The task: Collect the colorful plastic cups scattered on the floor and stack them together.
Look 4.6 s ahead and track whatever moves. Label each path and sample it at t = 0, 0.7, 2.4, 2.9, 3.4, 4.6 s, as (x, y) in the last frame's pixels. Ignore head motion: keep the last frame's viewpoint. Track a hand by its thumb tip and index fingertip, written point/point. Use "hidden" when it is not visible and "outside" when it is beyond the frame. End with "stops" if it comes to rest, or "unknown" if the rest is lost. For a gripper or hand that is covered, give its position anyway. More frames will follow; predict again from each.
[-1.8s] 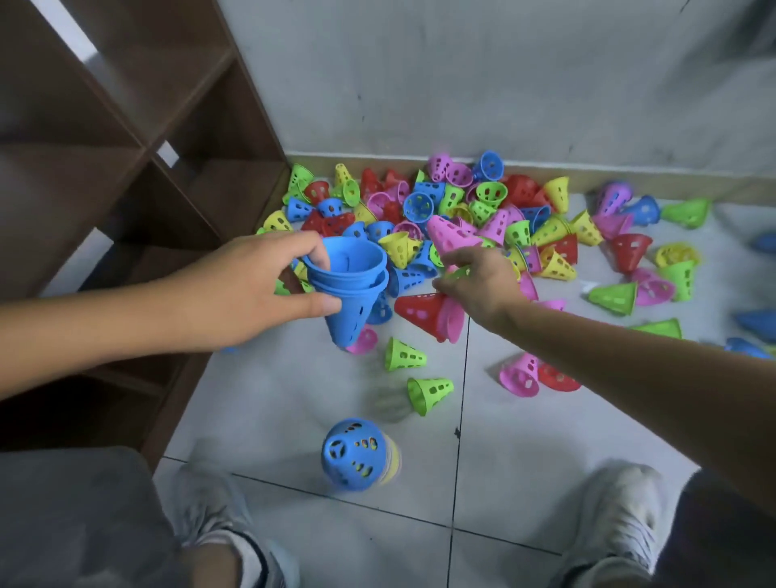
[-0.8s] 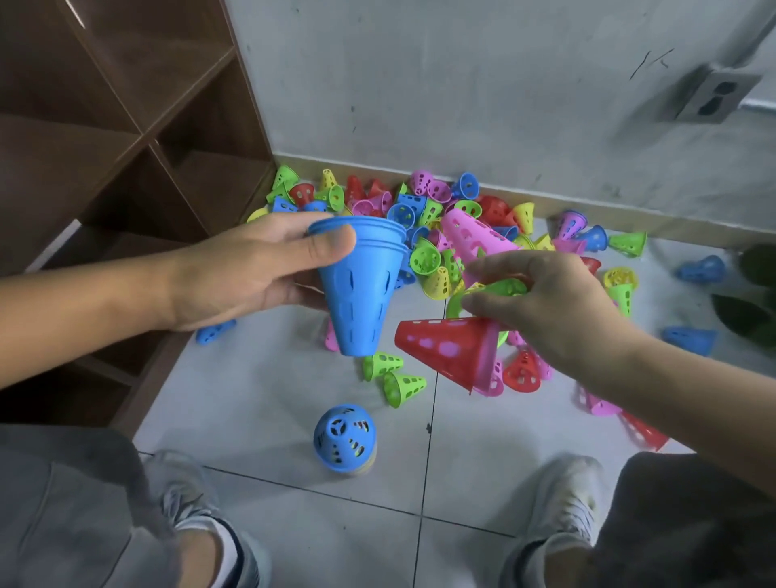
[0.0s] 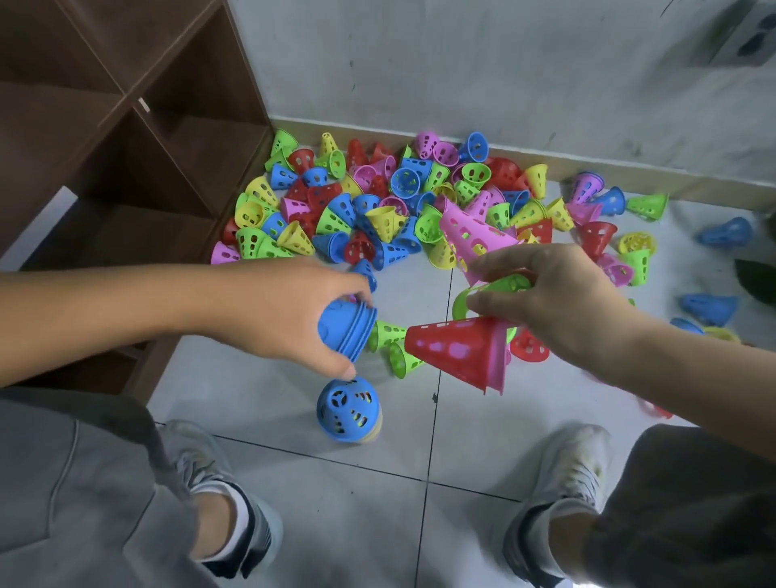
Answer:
nested blue cups: (343, 327) (343, 414) (343, 414) hidden hidden hidden
red cup with pink cup nested inside: (461, 350) (441, 362) (331, 350) (336, 414) (336, 414) hidden
green perforated cup: (487, 298) (462, 309) (435, 348) (417, 351) (373, 353) hidden
pink perforated cup: (474, 238) (453, 256) (430, 268) (412, 268) (372, 256) (345, 398)
left hand: (357, 379)/(371, 313) (394, 410)/(383, 355) (351, 404)/(351, 338) (361, 411)/(363, 344) (376, 390)/(361, 346) (277, 417)/(277, 379)
right hand: (469, 294)/(471, 266) (453, 307)/(453, 288) (434, 301)/(427, 303) (428, 304)/(414, 303) (401, 276)/(391, 277) (366, 390)/(364, 376)

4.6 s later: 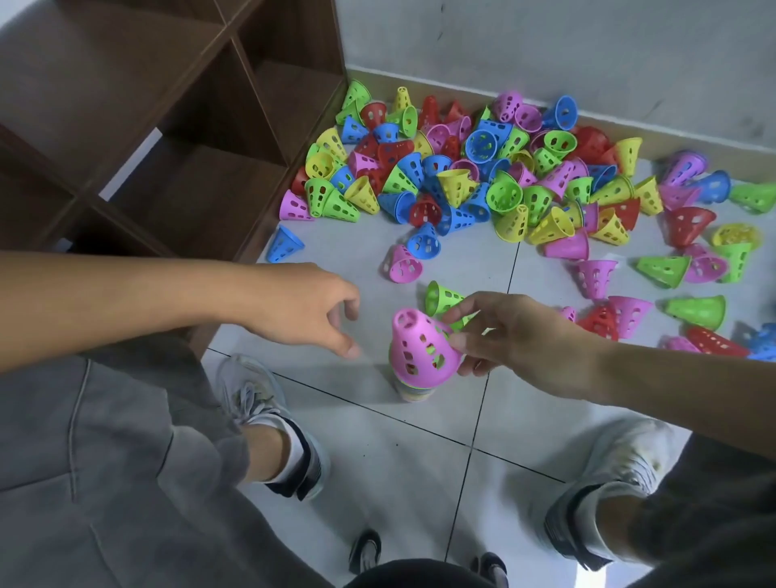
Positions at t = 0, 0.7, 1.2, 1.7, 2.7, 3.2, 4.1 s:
pink perforated cup: (404, 264) (404, 264) (409, 262) (415, 272) (394, 234) (404, 256) (425, 348)
blue perforated cup: (423, 241) (423, 241) (423, 241) (430, 238) (421, 198) (445, 184) (457, 283)
green perforated cup: (441, 298) (441, 298) (441, 298) (441, 287) (455, 240) (522, 247) (567, 337)
green perforated cup: (461, 318) (461, 318) (461, 318) (454, 324) (464, 299) (546, 301) (530, 406)
left hand: (362, 354)/(357, 321) (406, 310)/(397, 300) (410, 278)/(412, 250) (438, 256)/(436, 218) (422, 202)/(437, 190) (456, 206)/(485, 170) (435, 368)/(478, 286)
right hand: (451, 340)/(447, 328) (480, 332)/(479, 314) (466, 357)/(439, 287) (457, 349)/(426, 281) (469, 302)/(449, 250) (528, 332)/(525, 246) (518, 328)/(543, 243)

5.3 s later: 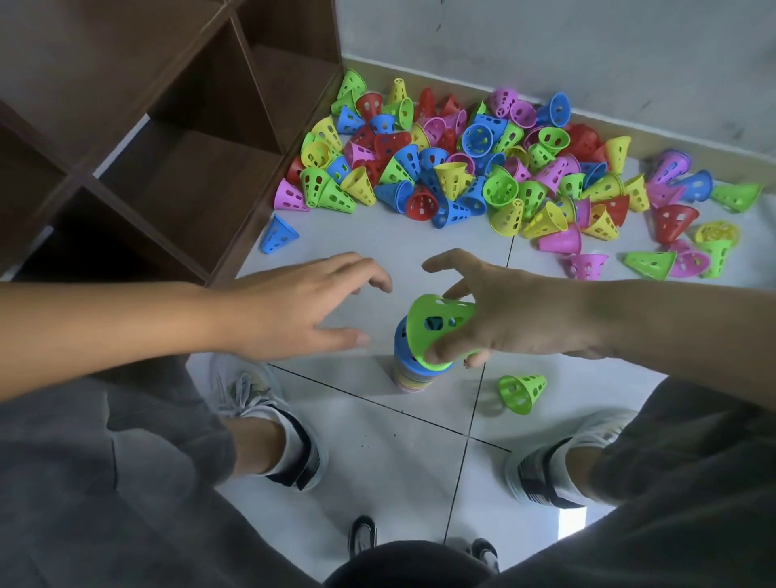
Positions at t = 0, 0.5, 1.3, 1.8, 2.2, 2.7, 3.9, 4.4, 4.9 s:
green perforated cup: (521, 392) (521, 392) (521, 392) (521, 392) (607, 372) (619, 342) (672, 217) (472, 283) (437, 342)
pink perforated cup: (551, 317) (551, 317) (551, 317) (551, 317) (541, 317) (543, 314) (551, 259) (597, 275) (569, 279)
red perforated cup: (590, 317) (590, 317) (590, 317) (584, 311) (579, 305) (573, 299) (550, 306) (600, 348) (587, 361)
left hand: (371, 338)/(393, 291) (436, 277)/(439, 251) (613, 351)/(605, 317) (553, 390)/(520, 360) (532, 397)/(515, 374) (546, 363)/(527, 347) (627, 237)/(575, 192) (474, 314)/(481, 248) (489, 361)/(527, 232)
right hand: (425, 358)/(417, 263) (480, 296)/(475, 268) (631, 334)/(638, 302) (553, 310)/(576, 295) (539, 324)/(553, 298) (557, 325)/(547, 302) (567, 242)/(535, 279) (628, 249)/(569, 298) (596, 245)/(549, 319)

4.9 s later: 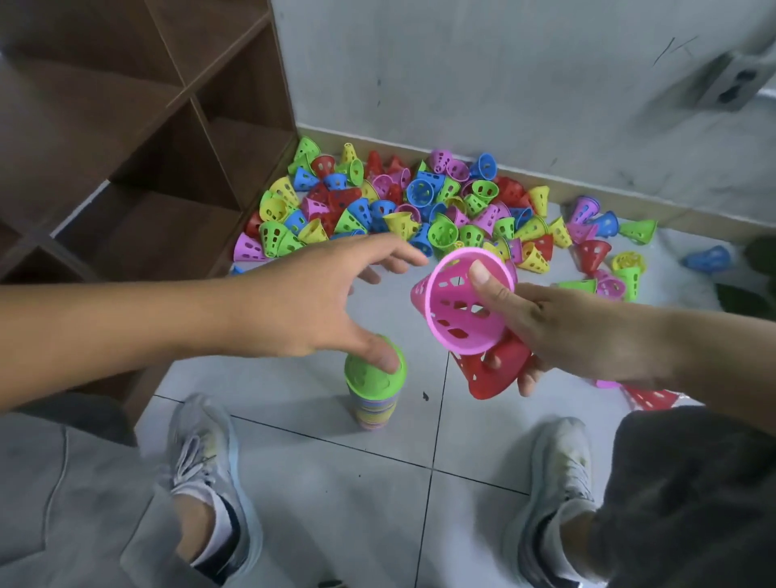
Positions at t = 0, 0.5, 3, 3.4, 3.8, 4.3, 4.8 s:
pink perforated cup: (466, 299) (423, 237) hidden hidden hidden hidden hidden
red perforated cup: (493, 367) (467, 327) (378, 368) stops
pink perforated cup: (626, 327) (626, 327) (626, 327) (626, 327) (626, 327) (634, 307) (643, 304)
green perforated cup: (611, 323) (611, 323) (611, 323) (611, 323) (611, 323) (592, 315) (600, 312)
left hand: (408, 372)/(434, 265) (447, 302)/(452, 233) (527, 305)/(513, 289) (570, 312)/(560, 299) (557, 308)/(554, 291) (531, 305)/(528, 296) (542, 308)/(539, 304)
right hand: (472, 270)/(461, 335) (454, 239)/(425, 320) unknown

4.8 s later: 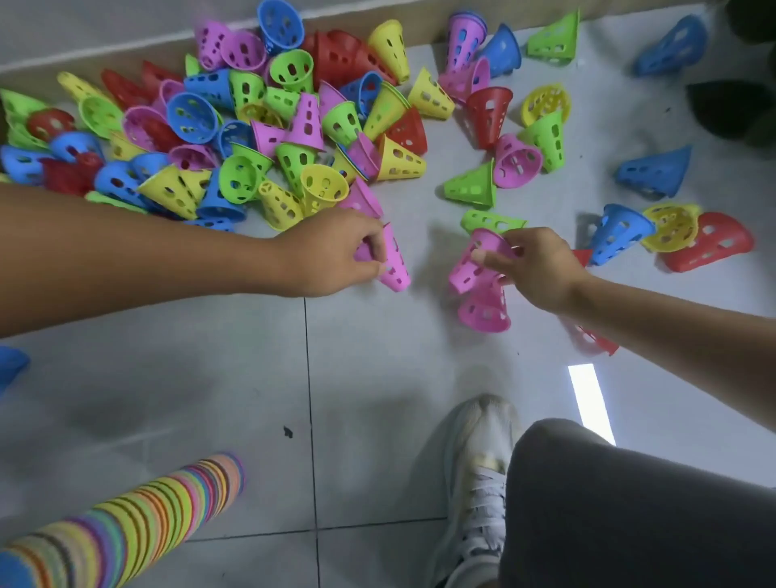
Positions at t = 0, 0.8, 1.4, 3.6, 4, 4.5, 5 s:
pink perforated cup: (478, 261) (320, 379) hidden outside hidden hidden hidden
green perforated cup: (492, 223) (300, 320) hidden outside outside outside hidden

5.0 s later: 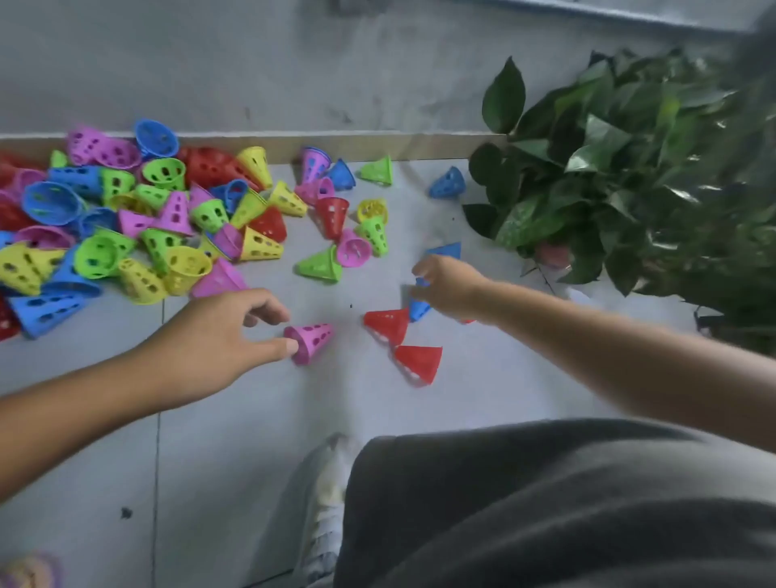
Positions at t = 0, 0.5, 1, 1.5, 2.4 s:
pink perforated cup: (308, 341) (308, 341) (308, 341) (322, 354) (348, 380)
red perforated cup: (387, 324) (387, 324) (387, 324) (404, 327) (362, 333)
blue perforated cup: (420, 307) (420, 307) (420, 307) (418, 302) (402, 321)
yellow perforated cup: (452, 292) (452, 292) (446, 283) (438, 280) (408, 299)
red perforated cup: (461, 306) (461, 306) (461, 306) (439, 306) hidden
left hand: (298, 345)/(290, 322) (348, 340)/(335, 299) (371, 344)/(351, 303) (409, 344)/(396, 309) (374, 339)/(353, 335)
right hand: (408, 288)/(414, 276) (429, 302)/(455, 263) (426, 280)/(447, 272) (409, 283)/(438, 272) (416, 288)/(413, 288)

